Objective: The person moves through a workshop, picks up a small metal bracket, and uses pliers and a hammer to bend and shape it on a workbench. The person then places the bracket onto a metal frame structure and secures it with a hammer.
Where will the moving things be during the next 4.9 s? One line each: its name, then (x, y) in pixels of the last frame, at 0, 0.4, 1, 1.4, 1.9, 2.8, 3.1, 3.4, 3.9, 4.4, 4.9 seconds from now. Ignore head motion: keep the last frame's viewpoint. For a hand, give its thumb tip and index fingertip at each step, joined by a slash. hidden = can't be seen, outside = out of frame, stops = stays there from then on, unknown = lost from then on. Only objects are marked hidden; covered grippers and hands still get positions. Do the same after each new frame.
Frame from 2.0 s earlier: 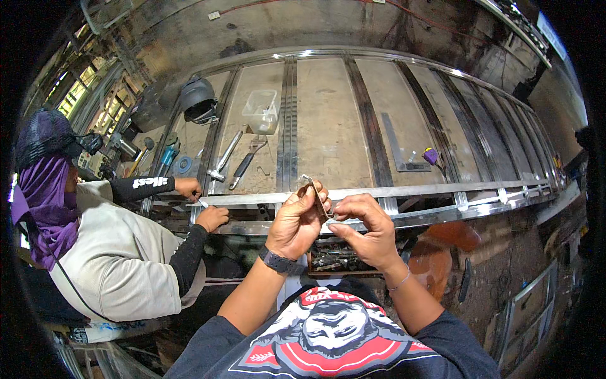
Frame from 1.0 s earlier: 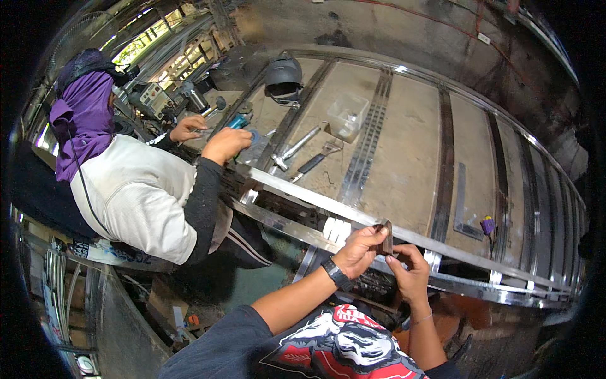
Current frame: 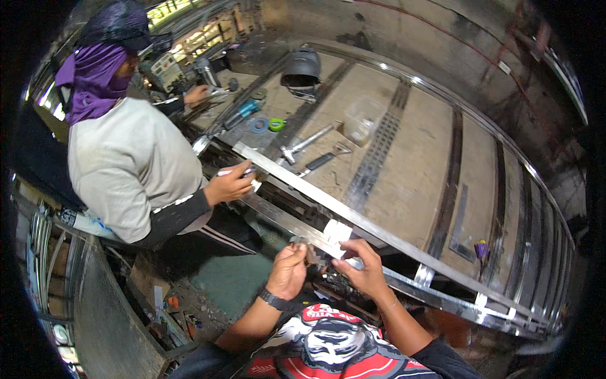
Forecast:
small bent metal bracket: (307, 250) (304, 285) (251, 314) (220, 328) (212, 310) (247, 271) (242, 275) (222, 293) (172, 292) (155, 254) (142, 241)
left hand: (303, 246)/(306, 245) (299, 283)/(302, 280) (274, 319)/(275, 313) (218, 330)/(222, 324) (209, 313)/(214, 310) (241, 267)/(244, 266) (240, 276)/(244, 273) (221, 292)/(225, 292) (171, 290)/(171, 289) (154, 253)/(155, 255) (141, 241)/(143, 243)
right hand: (336, 263)/(342, 245) (354, 281)/(357, 268) (353, 262)/(349, 255) (288, 293)/(287, 292) (298, 269)/(297, 269) (366, 276)/(364, 273) (328, 254)/(327, 252) (304, 252)/(303, 252) (249, 264)/(249, 264) (224, 265)/(230, 267) (186, 261)/(194, 263)

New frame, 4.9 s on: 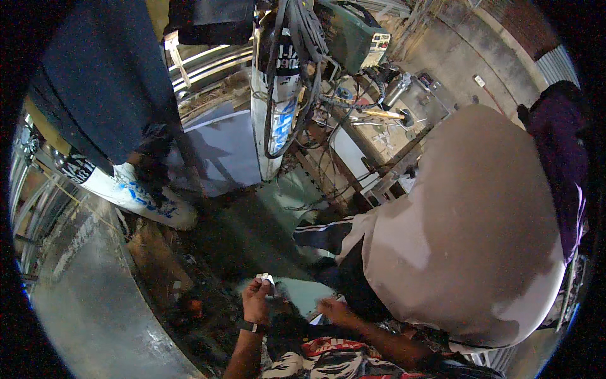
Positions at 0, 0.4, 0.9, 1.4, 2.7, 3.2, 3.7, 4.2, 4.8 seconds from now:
small bent metal bracket: (266, 280) (228, 287) (210, 301) (211, 289) (467, 362) (488, 338) (498, 322) (504, 317) (489, 292)
steel locking pliers: hidden hidden (365, 125) (366, 126) (473, 367) (470, 366) (476, 352) (485, 345) (480, 333)
left hand: (266, 280)/(268, 283) (229, 289)/(231, 289) (211, 298)/(212, 302) (219, 293)/(213, 289) (474, 352)/(476, 351) (492, 333)/(492, 332) (500, 318)/(500, 318) (507, 312)/(507, 313) (491, 289)/(490, 290)
right hand: (320, 306)/(320, 305) (316, 169)/(311, 172) (353, 121)/(349, 126) (356, 126)/(352, 128) outside (463, 374)/(459, 371) (469, 360)/(468, 354) (481, 352)/(480, 345) (475, 340)/(473, 334)

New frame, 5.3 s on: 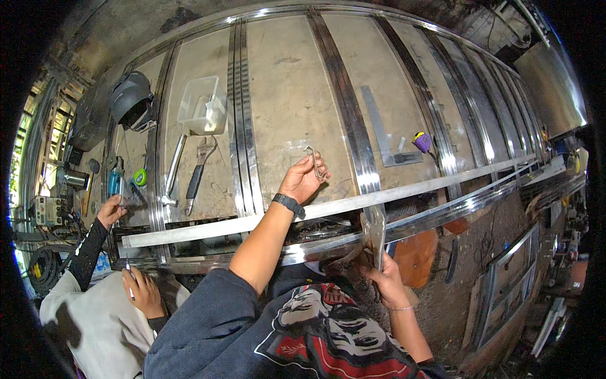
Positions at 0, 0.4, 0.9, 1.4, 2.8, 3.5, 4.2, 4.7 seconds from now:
small bent metal bracket: (315, 165) (321, 169) (331, 193) (320, 168) (361, 214) (378, 229) (376, 247) (381, 251)
steel locking pliers: (373, 237) (380, 225) (386, 220) (382, 224) (382, 266) (383, 259) stops
left hand: (311, 156)/(316, 157) (316, 161)/(321, 161) (325, 183)/(333, 181) (319, 170)/(323, 170) (361, 216)/(372, 204) (377, 232)/(380, 225) (380, 263)/(392, 238) (382, 297)/(395, 245)
right hand: (361, 270)/(364, 246) (372, 251)/(371, 226) (373, 254)/(367, 216) (370, 265)/(365, 221) (373, 322)/(354, 270) (370, 300)/(369, 275) (376, 288)/(391, 246) (387, 278)/(401, 240)

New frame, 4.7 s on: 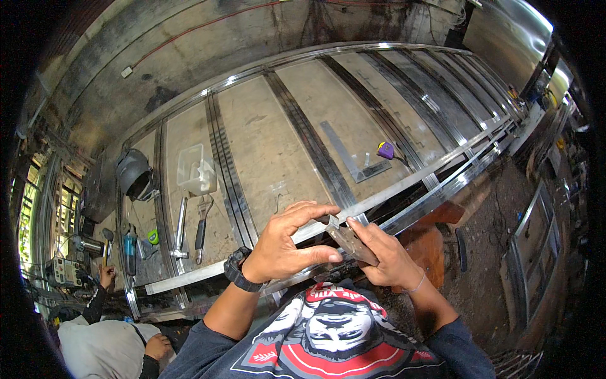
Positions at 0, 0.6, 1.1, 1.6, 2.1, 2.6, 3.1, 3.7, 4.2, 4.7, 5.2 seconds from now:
small bent metal bracket: (324, 220) (324, 231) (326, 234) (322, 215) (262, 222) (263, 220) (283, 205) (299, 218) (316, 212) (322, 223) (326, 223)
small bent metal bracket: (277, 202) (277, 202) (277, 202) (277, 202) (277, 202) hidden hidden (315, 207) (321, 210) (327, 221) (331, 221)
steel locking pliers: (351, 243) (357, 244) (352, 245) (348, 247) (342, 205) (304, 181) (294, 181) stops
left hand: (340, 259)/(335, 214) (350, 257)/(339, 219) (351, 257)/(338, 224) (318, 223)/(321, 209) (262, 217)/(261, 210) (263, 214)/(264, 209) (281, 203)/(281, 195) (300, 205)/(294, 208) (316, 215)/(311, 197) (322, 226)/(319, 205) (321, 223)/(320, 203)

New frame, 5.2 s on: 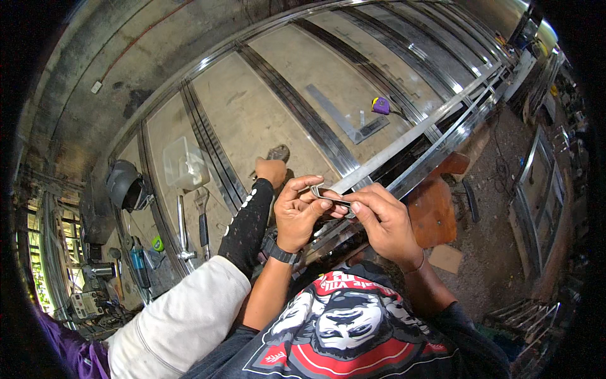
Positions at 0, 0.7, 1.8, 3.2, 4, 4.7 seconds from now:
small bent metal bracket: (330, 200) (316, 206) (315, 205) (323, 183) (346, 189) (343, 226)
small bent metal bracket: (335, 197) (320, 204) (315, 199) (290, 189) (271, 189) (271, 189)
left hand: (325, 200)/(319, 178) (310, 207)/(304, 184) (302, 203)/(294, 181) (293, 187)/(289, 172) (343, 211)/(333, 182) (339, 240)/(332, 229)
right hand: (356, 206)/(347, 199) (342, 210)/(334, 204) (329, 226)/(330, 198) (336, 195)/(338, 176) (355, 172)/(352, 165) (361, 222)/(358, 214)

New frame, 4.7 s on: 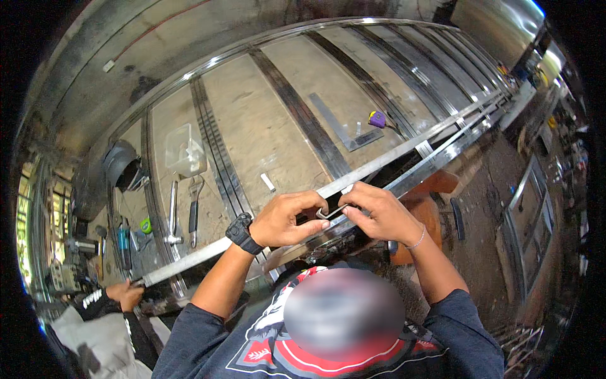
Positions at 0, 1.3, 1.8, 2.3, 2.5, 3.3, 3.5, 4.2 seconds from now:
small bent metal bracket: (330, 213) (271, 377) outside hidden hidden outside outside outside
silver metal hammer: (173, 212) (173, 212) (173, 212) (173, 212) (171, 212) (154, 167) (165, 240) outside
left hand: (326, 225)/(321, 214) outside/(266, 376) outside outside outside outside outside outside
right hand: (348, 213)/(346, 205) (274, 356)/(268, 351) (184, 258)/(188, 260) (173, 215)/(178, 212) (178, 222)/(175, 213) (165, 173)/(157, 167) (144, 228)/(143, 218) outside

